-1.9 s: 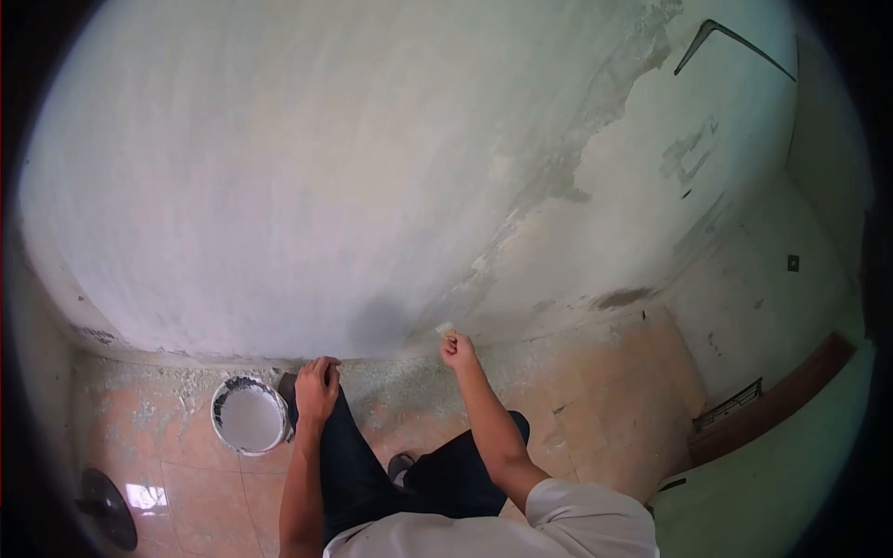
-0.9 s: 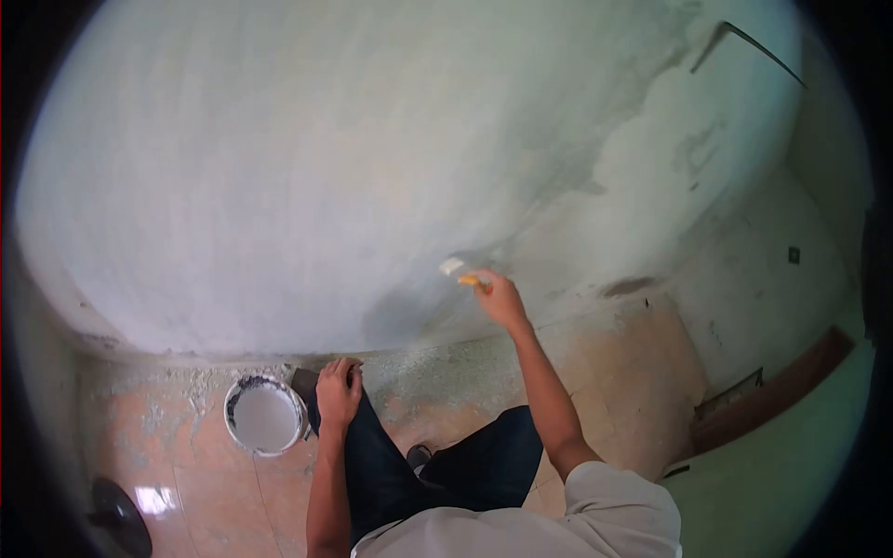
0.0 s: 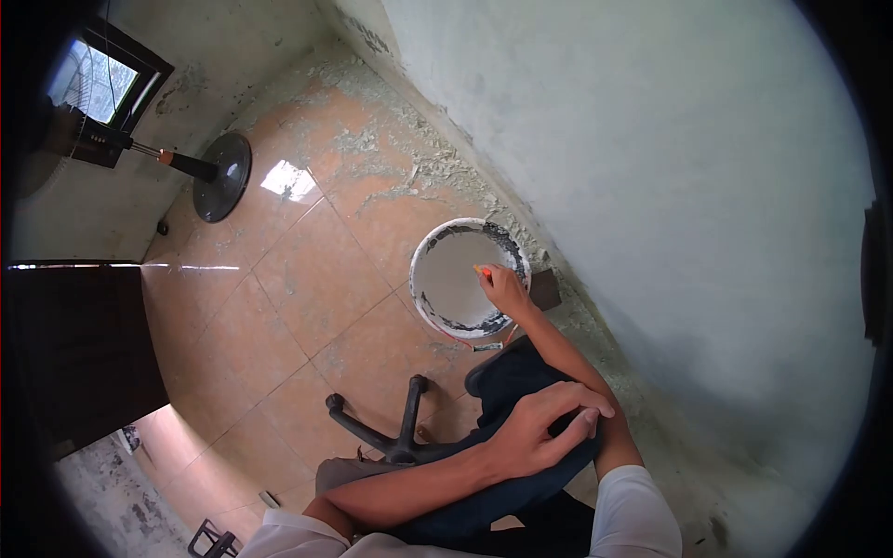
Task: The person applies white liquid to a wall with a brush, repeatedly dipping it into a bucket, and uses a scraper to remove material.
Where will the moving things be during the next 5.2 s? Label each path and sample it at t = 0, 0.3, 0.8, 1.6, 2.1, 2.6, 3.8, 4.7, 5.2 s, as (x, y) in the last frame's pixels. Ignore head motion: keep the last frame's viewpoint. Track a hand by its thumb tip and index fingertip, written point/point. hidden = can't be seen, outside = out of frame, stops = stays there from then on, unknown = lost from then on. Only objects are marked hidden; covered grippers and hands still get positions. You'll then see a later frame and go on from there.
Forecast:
paintbrush with yellow and red handle: (481, 272) (475, 274) (502, 297) (495, 313) (489, 318) (490, 316) (491, 320) (494, 319) (561, 327)
left hand: (592, 414)/(609, 410) (591, 405)/(607, 401) (600, 420)/(614, 419) (606, 429)/(617, 427) (608, 428)/(618, 424) (614, 443)/(602, 438) (614, 416)/(603, 414) (620, 428)/(612, 422) (635, 461)/(628, 458)
right hand: (481, 275)/(481, 269) (474, 275)/(474, 270) (522, 305)/(516, 295) (508, 328)/(505, 312) (502, 333)/(499, 316) (506, 333)/(502, 316) (505, 329)/(503, 314) (508, 327)/(507, 316) (585, 346)/(558, 348)

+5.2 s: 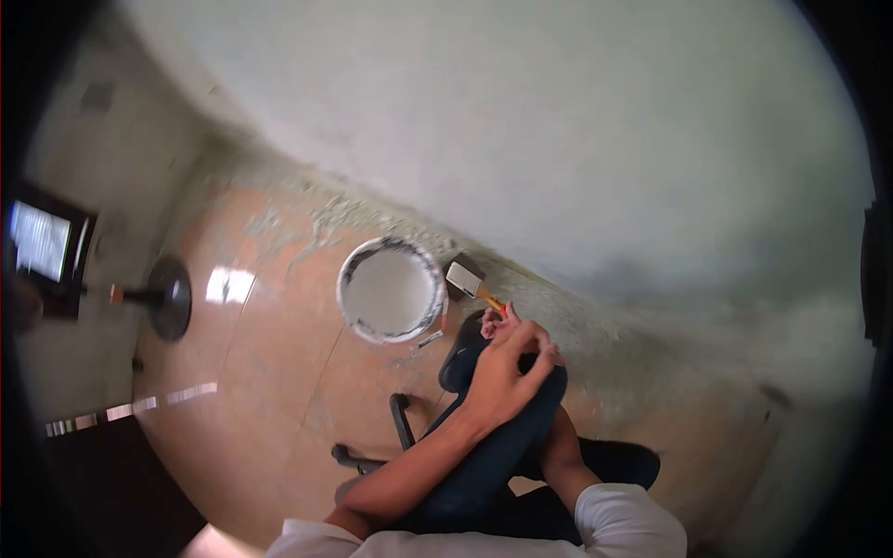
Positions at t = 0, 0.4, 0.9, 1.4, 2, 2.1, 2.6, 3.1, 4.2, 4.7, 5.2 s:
paintbrush with yellow and red handle: (480, 292) (607, 343) (657, 417) (735, 387) (672, 337) (712, 334) (660, 331) (707, 339) (638, 327) (652, 336) (624, 329)
left hand: (552, 350)/(543, 350) (604, 405)/(599, 400) (612, 455)/(610, 448) (692, 442)/(685, 440) (685, 335)/(687, 335) (685, 336)/(687, 337) (689, 332)/(691, 332) (671, 317)/(673, 314) stops
right hand: (510, 297)/(486, 309) (613, 368)/(606, 359) (645, 430)/(660, 427) (719, 402)/(738, 393) (667, 349)/(676, 338) (704, 349)/(717, 337) (649, 343)/(662, 333) (698, 353)/(711, 344) (631, 337)/(639, 329) (645, 348)/(656, 338) (618, 338)/(628, 329)

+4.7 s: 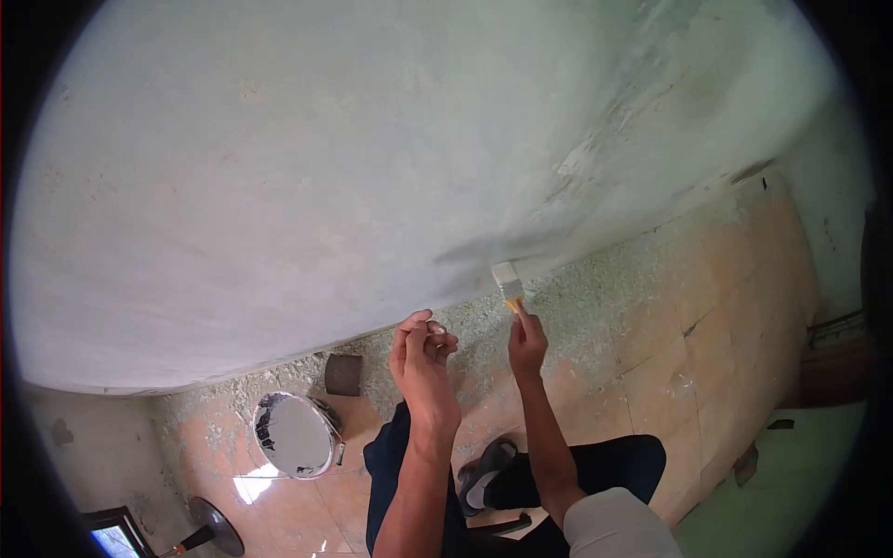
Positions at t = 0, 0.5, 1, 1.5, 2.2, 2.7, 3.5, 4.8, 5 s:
paintbrush with yellow and red handle: (512, 299) (489, 310) (523, 278) (492, 295) (487, 298) (494, 308) (490, 304) (503, 313) (494, 289)
left hand: (418, 322)/(427, 313) (417, 326)/(426, 317) (431, 333)/(439, 325) (406, 331)/(413, 322) (436, 331)/(446, 324) (436, 330)/(444, 319) (439, 325)/(441, 316) (446, 335)/(453, 323) (447, 333)/(451, 320)
right hand: (516, 316)/(517, 298) (491, 324)/(493, 306) (522, 313)/(526, 285) (496, 314)/(496, 296) (487, 314)/(488, 298) (495, 325)/(497, 306) (488, 313)/(488, 312) (507, 323)/(506, 312) (495, 308)/(494, 294)

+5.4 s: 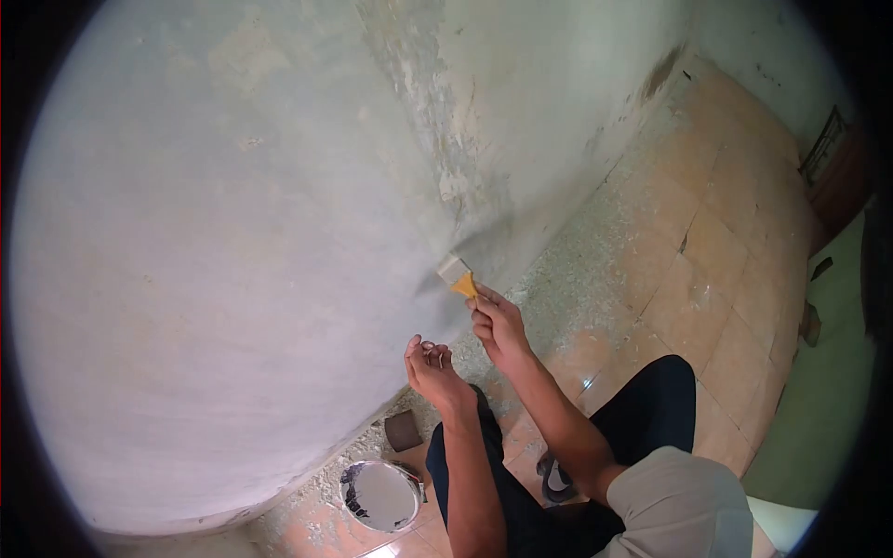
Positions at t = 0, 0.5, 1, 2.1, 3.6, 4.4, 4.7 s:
paintbrush with yellow and red handle: (463, 283) (453, 257) (453, 255) (481, 279) (492, 329) (485, 293) (524, 303)
left hand: (415, 346)/(418, 337) (416, 344)/(419, 337) (413, 344)/(415, 336) (429, 359)/(431, 357) (425, 348)/(420, 354) (407, 350)/(407, 353) (382, 373)/(386, 372)
right hand: (476, 299)/(470, 284) (473, 275)/(466, 269) (470, 275)/(469, 264) (496, 293)/(494, 292) (498, 327)/(499, 330) (494, 294)/(493, 296) (537, 315)/(532, 313)

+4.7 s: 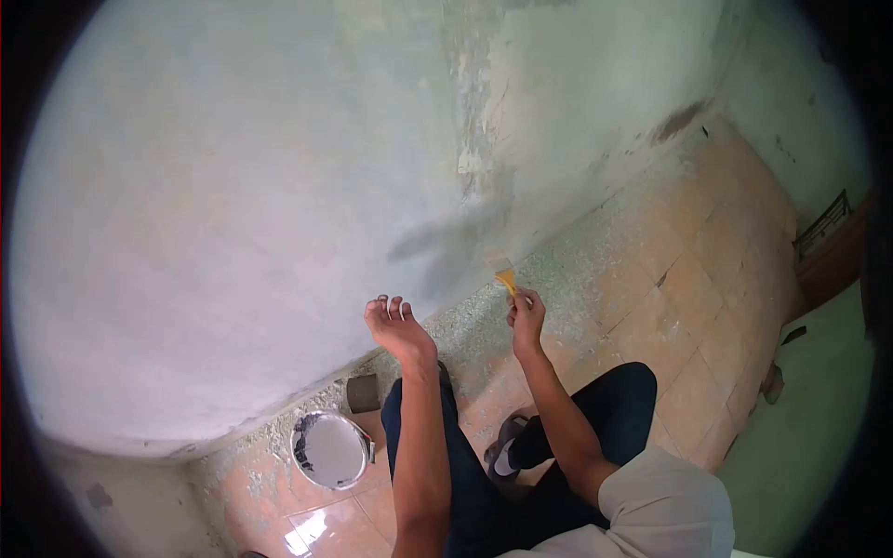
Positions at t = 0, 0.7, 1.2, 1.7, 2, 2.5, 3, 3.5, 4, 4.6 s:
paintbrush with yellow and red handle: (505, 278) (519, 372) (494, 319) (461, 344) (410, 344) (418, 378) (466, 352) (487, 344) (494, 330) (502, 325)
white paint bucket: (331, 449) (331, 449) (331, 449) (331, 449) (331, 449) (331, 449) (333, 450) (343, 441) (383, 412) (414, 380)
left hand: (373, 303)/(376, 304) (353, 536)/(361, 538) outside (392, 494)/(409, 495) (447, 546)/(456, 535) (355, 508)/(356, 500) (352, 468)/(354, 473) (376, 454)/(365, 453) (409, 440)/(403, 439) (433, 413)/(433, 410)
right hand: (515, 291)/(511, 289) (549, 358)/(541, 363) (508, 307)/(508, 325) (457, 340)/(468, 338) (415, 341)/(411, 335) (420, 377)/(412, 370) (473, 348)/(462, 342) (499, 345)/(487, 335) (507, 332)/(493, 324) (513, 330)/(500, 319)

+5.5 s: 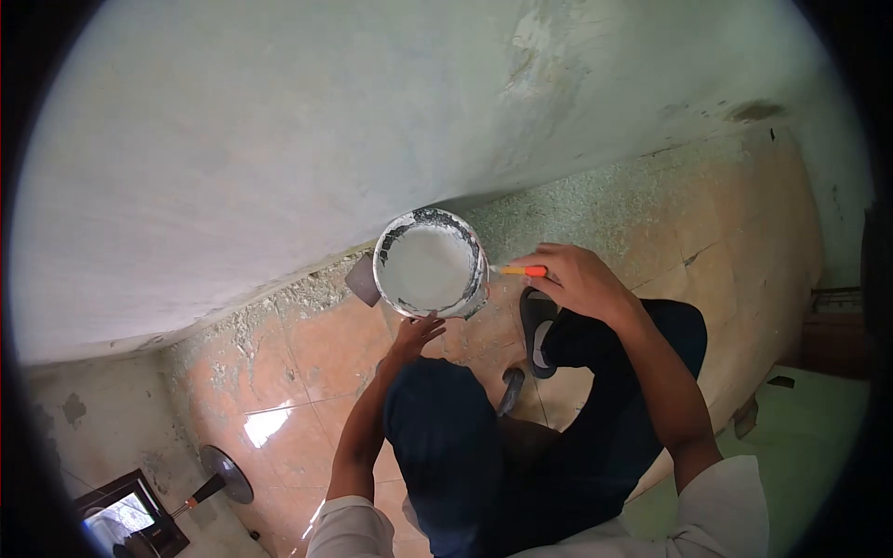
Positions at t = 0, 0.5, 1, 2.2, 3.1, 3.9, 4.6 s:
paintbrush with yellow and red handle: (518, 269) (508, 269) (519, 264) (493, 309) (449, 262) (420, 255) (448, 264)
left hand: (430, 314)/(431, 308) (366, 412)/(370, 405) (306, 441)/(313, 424) outside (298, 185)/(312, 162) (244, 236)/(256, 220) (268, 226)/(280, 199)
right hand: (530, 280)/(514, 262) (506, 282)/(500, 266) (520, 270)/(514, 261) (482, 321)/(475, 305) (452, 254)/(452, 247) (418, 246)/(424, 247) (452, 256)/(453, 256)

